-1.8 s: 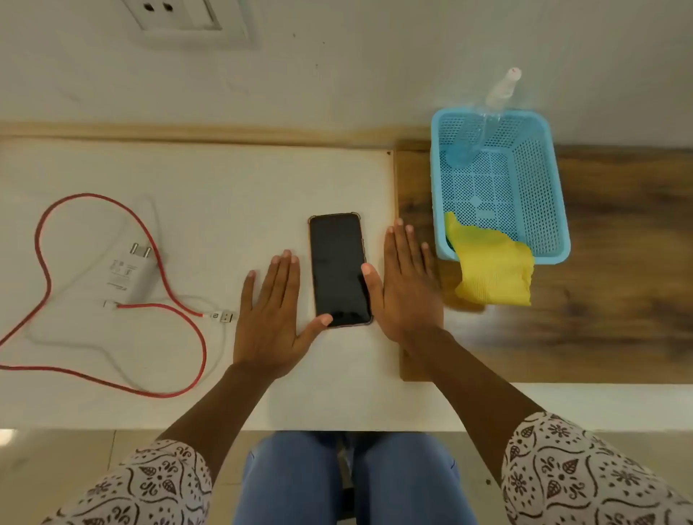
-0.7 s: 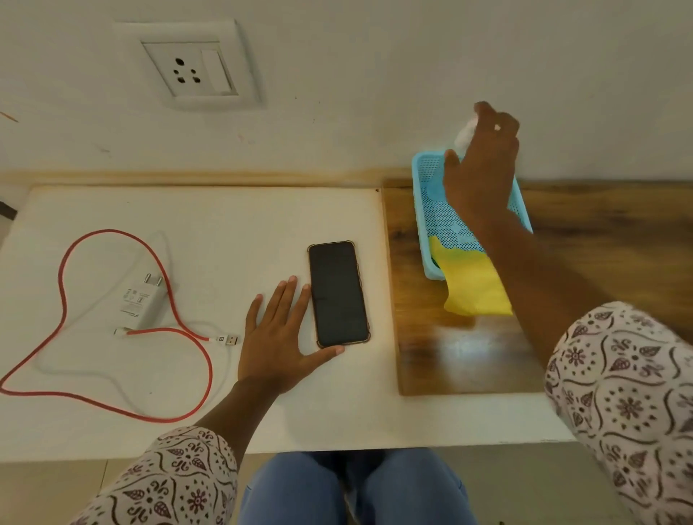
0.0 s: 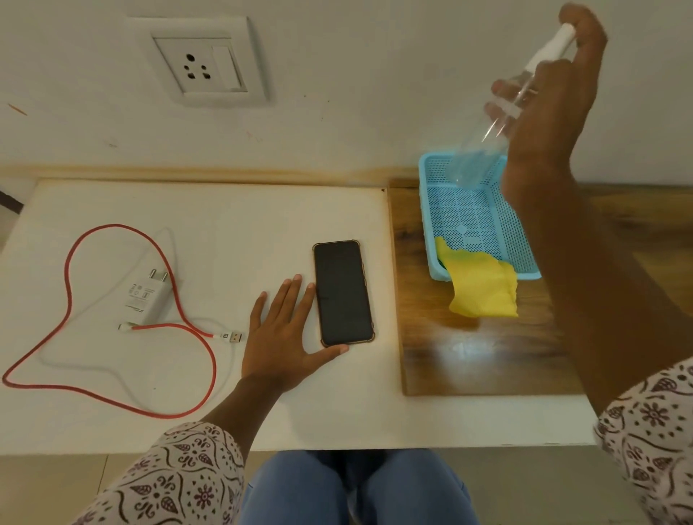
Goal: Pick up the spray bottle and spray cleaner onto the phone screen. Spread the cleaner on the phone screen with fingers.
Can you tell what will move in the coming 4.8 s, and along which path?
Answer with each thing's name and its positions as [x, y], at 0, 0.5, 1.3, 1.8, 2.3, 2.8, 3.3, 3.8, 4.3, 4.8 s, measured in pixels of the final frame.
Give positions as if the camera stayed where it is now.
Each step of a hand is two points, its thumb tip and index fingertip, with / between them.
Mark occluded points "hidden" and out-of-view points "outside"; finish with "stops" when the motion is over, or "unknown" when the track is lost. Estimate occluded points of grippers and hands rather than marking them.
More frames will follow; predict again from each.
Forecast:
clear spray bottle: [509, 108] hidden hidden hidden hidden hidden hidden hidden hidden [464, 145]
right hand: [538, 75]/[549, 27] [362, 275]/[347, 258] [354, 243]/[338, 222] [343, 334]/[323, 303] [364, 288]/[347, 260] [359, 242]/[345, 215] [337, 326]/[325, 286] [371, 326]/[359, 293] [337, 289]/[323, 257] [463, 96]/[476, 55]

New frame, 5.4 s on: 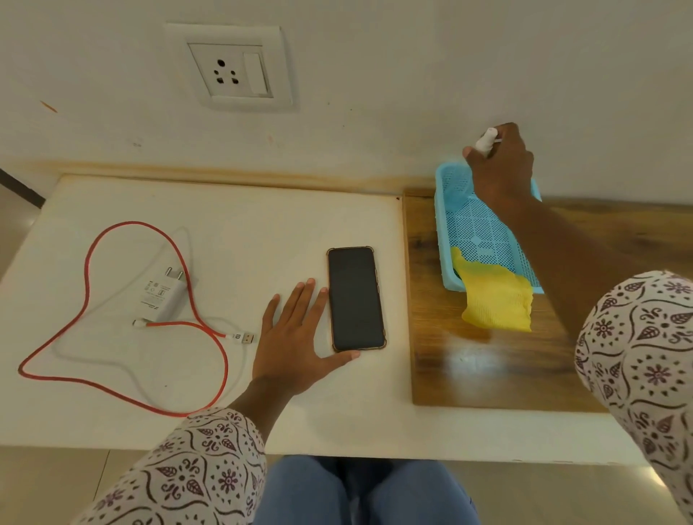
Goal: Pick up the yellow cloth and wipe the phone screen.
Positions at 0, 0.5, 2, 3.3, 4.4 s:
clear spray bottle: [479, 154] [474, 172] stops
yellow cloth: [495, 294] [495, 294] [406, 263] [378, 272] [379, 328]
right hand: [471, 148]/[489, 139] [454, 258]/[476, 239] [408, 241]/[412, 240] [362, 291]/[340, 254] [360, 351]/[341, 306]

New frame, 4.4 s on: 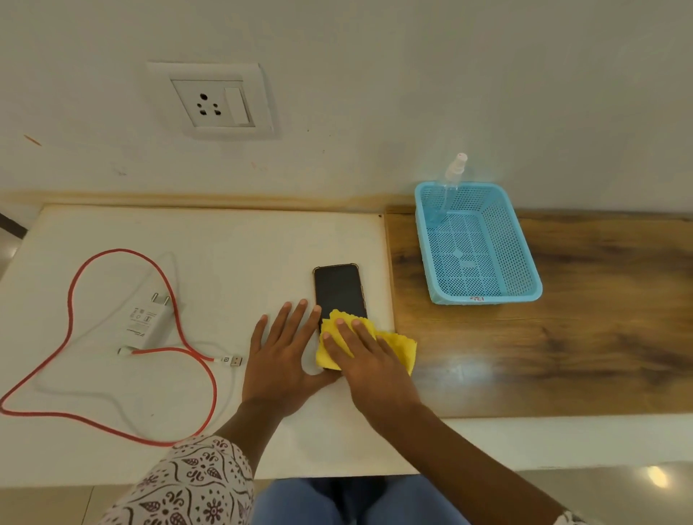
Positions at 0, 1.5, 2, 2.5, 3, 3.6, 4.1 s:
yellow cloth: [366, 344] [344, 278] [353, 320] [349, 354] [353, 370] [358, 270] [365, 298]
left hand: [341, 360]/[316, 313] [343, 365]/[315, 315] [339, 365]/[315, 311] [332, 350]/[313, 313] [334, 356]/[312, 316] [343, 366]/[312, 312] [345, 362]/[314, 314]
right hand: [349, 367]/[328, 324] [318, 294]/[315, 265] [324, 342]/[322, 298] [319, 409]/[312, 359] [329, 401]/[315, 361] [343, 275]/[335, 250] [348, 318]/[333, 286]

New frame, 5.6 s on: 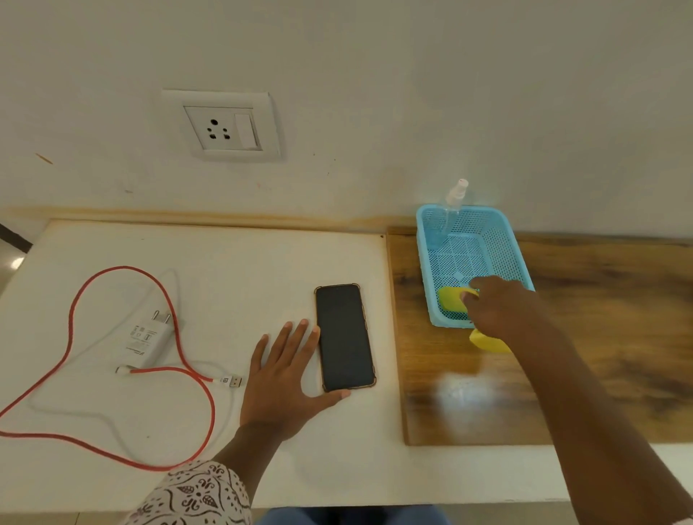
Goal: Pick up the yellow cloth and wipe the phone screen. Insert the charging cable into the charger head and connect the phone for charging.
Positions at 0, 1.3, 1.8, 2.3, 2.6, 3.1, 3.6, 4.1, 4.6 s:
yellow cloth: [468, 312] [464, 329] [455, 328] [492, 341] stops
white charger head: [148, 338] [148, 338] [148, 338] [148, 338] [160, 327] [181, 301] [340, 315] [393, 283] [362, 272]
red charging cable: [68, 351] [68, 351] [68, 351] [68, 351] [68, 351] [68, 351] [68, 351] [68, 351] [203, 397]
left hand: [344, 386]/[315, 329] [343, 385]/[315, 328] [344, 386]/[315, 329] [321, 360]/[295, 315] [171, 341]/[137, 327] [214, 316]/[157, 262] [236, 343]/[229, 316] [221, 392]/[227, 387] [77, 364]/[125, 335]
right hand: [466, 292]/[472, 287] [449, 353]/[465, 324] [475, 346]/[462, 320] [397, 303]/[398, 273] [338, 281]/[336, 260] [276, 278]/[286, 269] [340, 281]/[337, 282] [402, 255]/[386, 258] [361, 260]/[346, 245]

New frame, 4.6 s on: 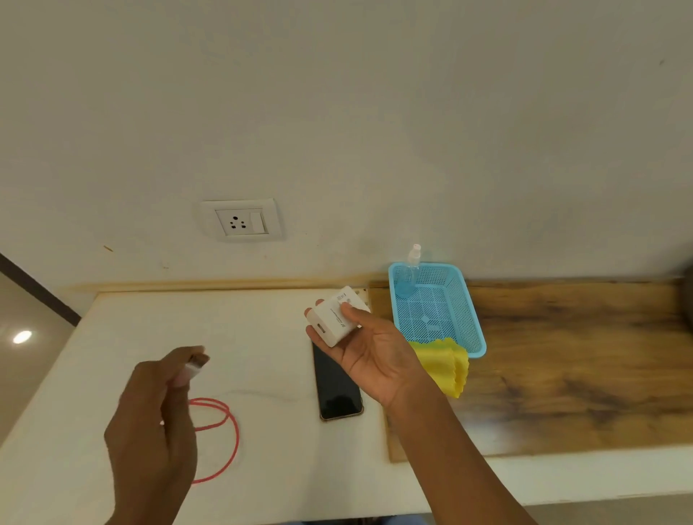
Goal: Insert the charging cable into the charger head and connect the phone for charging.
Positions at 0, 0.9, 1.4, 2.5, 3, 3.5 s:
white charger head: [337, 315] [333, 297] [331, 295] [306, 250] [214, 197] [109, 137]
red charging cable: [230, 417] [295, 444] [299, 434] [299, 421] [255, 319] [297, 342]
left hand: [179, 371]/[200, 357] [303, 319]/[308, 331] [306, 312]/[310, 324] [279, 256]/[298, 263] unknown
right hand: [336, 307]/[328, 298] [338, 286]/[322, 281] [336, 285]/[323, 277] [313, 291]/[275, 310] [326, 374]/[331, 396] [357, 361]/[348, 384]

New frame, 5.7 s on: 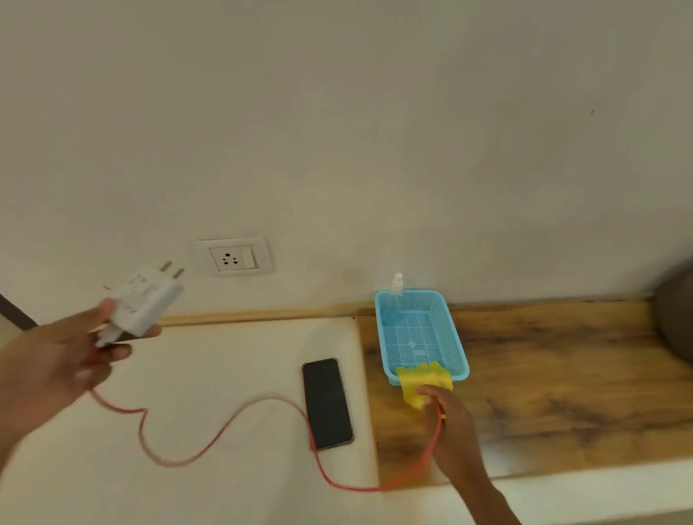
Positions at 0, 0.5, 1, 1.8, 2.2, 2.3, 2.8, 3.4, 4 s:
white charger head: [144, 301] [224, 327] [232, 312] [232, 285] [228, 279] [228, 272] stops
red charging cable: [254, 401] [247, 463] [244, 463] [267, 442] [274, 435] [274, 434] [285, 428] [276, 419] [265, 411]
left hand: [142, 301]/[167, 303] [206, 327]/[214, 332] [222, 313]/[232, 320] [229, 290]/[236, 295] [223, 281]/[226, 289] [222, 274]/[222, 284] [223, 269]/[222, 281] [320, 506]/[311, 495] [321, 436]/[308, 406]
right hand: [418, 404]/[407, 393] [335, 469]/[315, 476] [318, 443]/[312, 410] [332, 390]/[328, 383] [331, 391]/[326, 385] [332, 392]/[327, 385] [346, 417]/[340, 415] [353, 472]/[347, 471] [353, 464]/[345, 463]

